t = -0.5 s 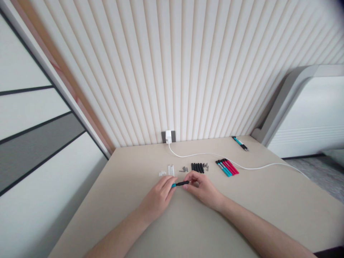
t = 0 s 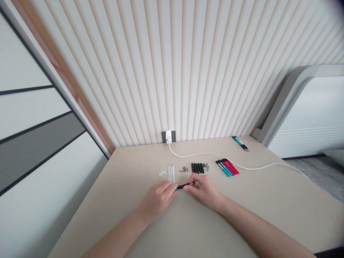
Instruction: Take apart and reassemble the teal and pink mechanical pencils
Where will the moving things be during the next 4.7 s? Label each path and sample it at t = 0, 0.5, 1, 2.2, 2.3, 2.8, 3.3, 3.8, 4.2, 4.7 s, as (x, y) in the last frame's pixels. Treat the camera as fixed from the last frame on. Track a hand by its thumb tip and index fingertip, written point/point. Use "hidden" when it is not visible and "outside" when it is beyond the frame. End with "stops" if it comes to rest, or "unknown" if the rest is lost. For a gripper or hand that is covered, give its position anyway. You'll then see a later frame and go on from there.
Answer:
right hand: (184, 188)/(189, 188) (184, 190)/(184, 188) (184, 189)/(179, 187) (186, 189)/(182, 183) (186, 188)/(184, 185) (185, 190)/(183, 185) (185, 188)/(183, 184) (185, 188)/(183, 186) (188, 185)/(190, 191) (188, 184)/(188, 186)

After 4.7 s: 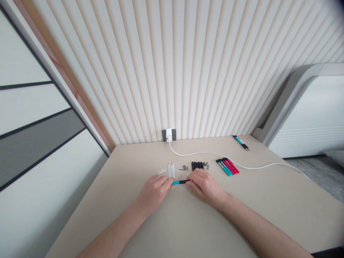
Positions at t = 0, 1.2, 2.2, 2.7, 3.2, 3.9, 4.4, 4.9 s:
teal pencil barrel: (174, 183) (174, 179) (175, 176) (173, 174) (172, 173) (172, 172) (173, 174) (173, 174)
black pencil grip: (184, 182) (186, 177) (189, 175) (185, 171) (185, 171) (184, 168) (186, 172) (186, 173)
silver cone tip: hidden hidden hidden hidden hidden (194, 166) (192, 171) (192, 173)
left hand: (174, 185)/(174, 183) (171, 182)/(173, 177) (171, 179)/(173, 176) (168, 177)/(171, 175) (167, 176)/(170, 174) (166, 176)/(169, 173) (168, 178)/(172, 174) (168, 178)/(171, 175)
right hand: (188, 183)/(187, 184) (190, 179)/(189, 179) (191, 178)/(190, 175) (208, 166)/(208, 168) (209, 168)/(208, 169) (196, 167)/(195, 166) (192, 171)/(192, 170) (191, 174)/(189, 174)

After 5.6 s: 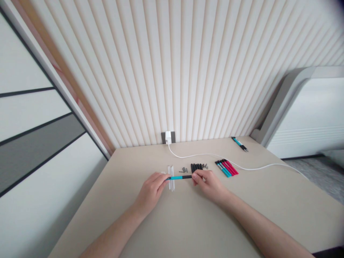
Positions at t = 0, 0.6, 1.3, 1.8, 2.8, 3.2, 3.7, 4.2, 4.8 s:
teal pencil barrel: (174, 178) (174, 177) (176, 177) (189, 183) (195, 179) (203, 180) (200, 166) (192, 173) (192, 176)
black pencil grip: (187, 177) (186, 176) (188, 173) (194, 165) (193, 160) (192, 166) (191, 182) (192, 194) (193, 199)
silver cone tip: (192, 176) (192, 176) (194, 171) (196, 158) (192, 155) (189, 160) (187, 188) (193, 204) (194, 210)
left hand: (168, 182)/(171, 178) (168, 181)/(171, 178) (170, 183)/(173, 178) (188, 199)/(189, 187) (185, 189)/(184, 198) stops
right hand: (192, 175)/(195, 185) (192, 176)/(190, 177) (194, 170)/(194, 180) (193, 172)/(186, 176) (192, 181)/(189, 162) (201, 169)/(190, 165) (193, 172)/(189, 176) (190, 180)/(192, 160) (193, 181)/(190, 161)

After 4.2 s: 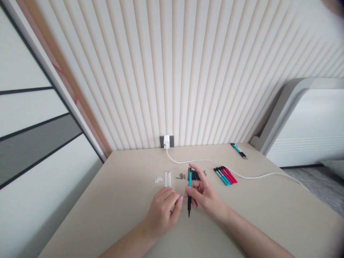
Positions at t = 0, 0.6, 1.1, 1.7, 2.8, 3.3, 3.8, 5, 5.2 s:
teal pencil barrel: (190, 181) (189, 184) (189, 189) (179, 190) (189, 192) (170, 181) (231, 145) (234, 147) (234, 147)
black pencil grip: (189, 204) (190, 209) (191, 214) (192, 212) hidden (184, 191) hidden (241, 154) (241, 154)
silver cone tip: (189, 214) (190, 221) (192, 225) (196, 217) hidden hidden hidden hidden hidden
left hand: (179, 199)/(181, 205) (179, 198)/(181, 207) (180, 198)/(182, 207) (176, 189)/(178, 184) (185, 201)/(185, 201) (179, 188)/(182, 189) (182, 194)/(187, 202) (184, 196)/(187, 207) (184, 197)/(187, 206)
right hand: (187, 188)/(190, 166) (190, 190)/(188, 167) (190, 192)/(185, 171) (180, 204)/(177, 190) (190, 195)/(185, 189) (182, 196)/(176, 186) (236, 152)/(236, 155) (242, 157)/(241, 158) (242, 156)/(241, 157)

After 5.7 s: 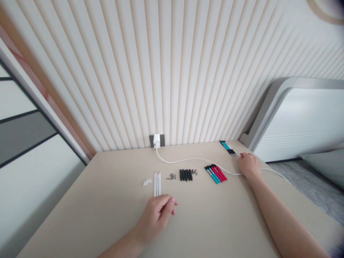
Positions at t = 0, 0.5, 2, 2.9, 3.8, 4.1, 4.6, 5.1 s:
teal pencil barrel: (211, 175) (211, 175) (211, 175) hidden (206, 172) (198, 163) (182, 178) (178, 180)
left hand: (175, 200)/(178, 210) (176, 205)/(178, 215) (164, 197)/(166, 197) (164, 197)/(167, 197) (144, 186)/(145, 189) (140, 186)/(144, 189) (154, 185)/(156, 186) (166, 192)/(169, 192)
right hand: (242, 157)/(240, 155) (237, 154)/(234, 152) (182, 179)/(179, 178) (197, 168)/(196, 171) (210, 172)/(210, 174) (198, 165)/(195, 159) (187, 169)/(186, 165) (185, 172)/(183, 168)

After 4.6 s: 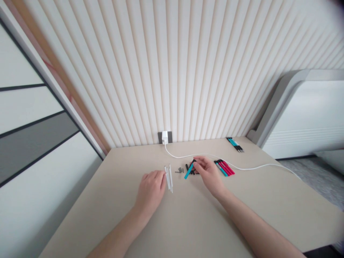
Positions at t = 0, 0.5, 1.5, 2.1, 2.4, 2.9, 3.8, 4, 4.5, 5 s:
teal pencil barrel: (190, 170) (187, 171) (168, 175) (166, 180) (168, 183) (170, 185) (187, 206) (186, 205) (188, 206) (173, 185)
thin white refill tube: (170, 178) (170, 178) (170, 178) (174, 175) (175, 176) (176, 181) (169, 184) (168, 187) (167, 181) (189, 164)
left hand: (164, 176)/(166, 178) (175, 183)/(177, 183) (166, 176)/(168, 171) (168, 181)/(170, 178) (171, 182)/(173, 179) (173, 184)/(175, 181) (185, 208)/(187, 207) (185, 206)/(187, 207) (187, 207)/(188, 207) (177, 185)/(177, 183)
right hand: (194, 162)/(193, 159) (193, 164)/(190, 162) (179, 185)/(172, 179) (179, 185)/(178, 187) (182, 185)/(182, 187) (185, 186)/(185, 191) (179, 185)/(176, 186) (177, 186)/(173, 186) (177, 183)/(174, 186) (189, 167)/(187, 169)

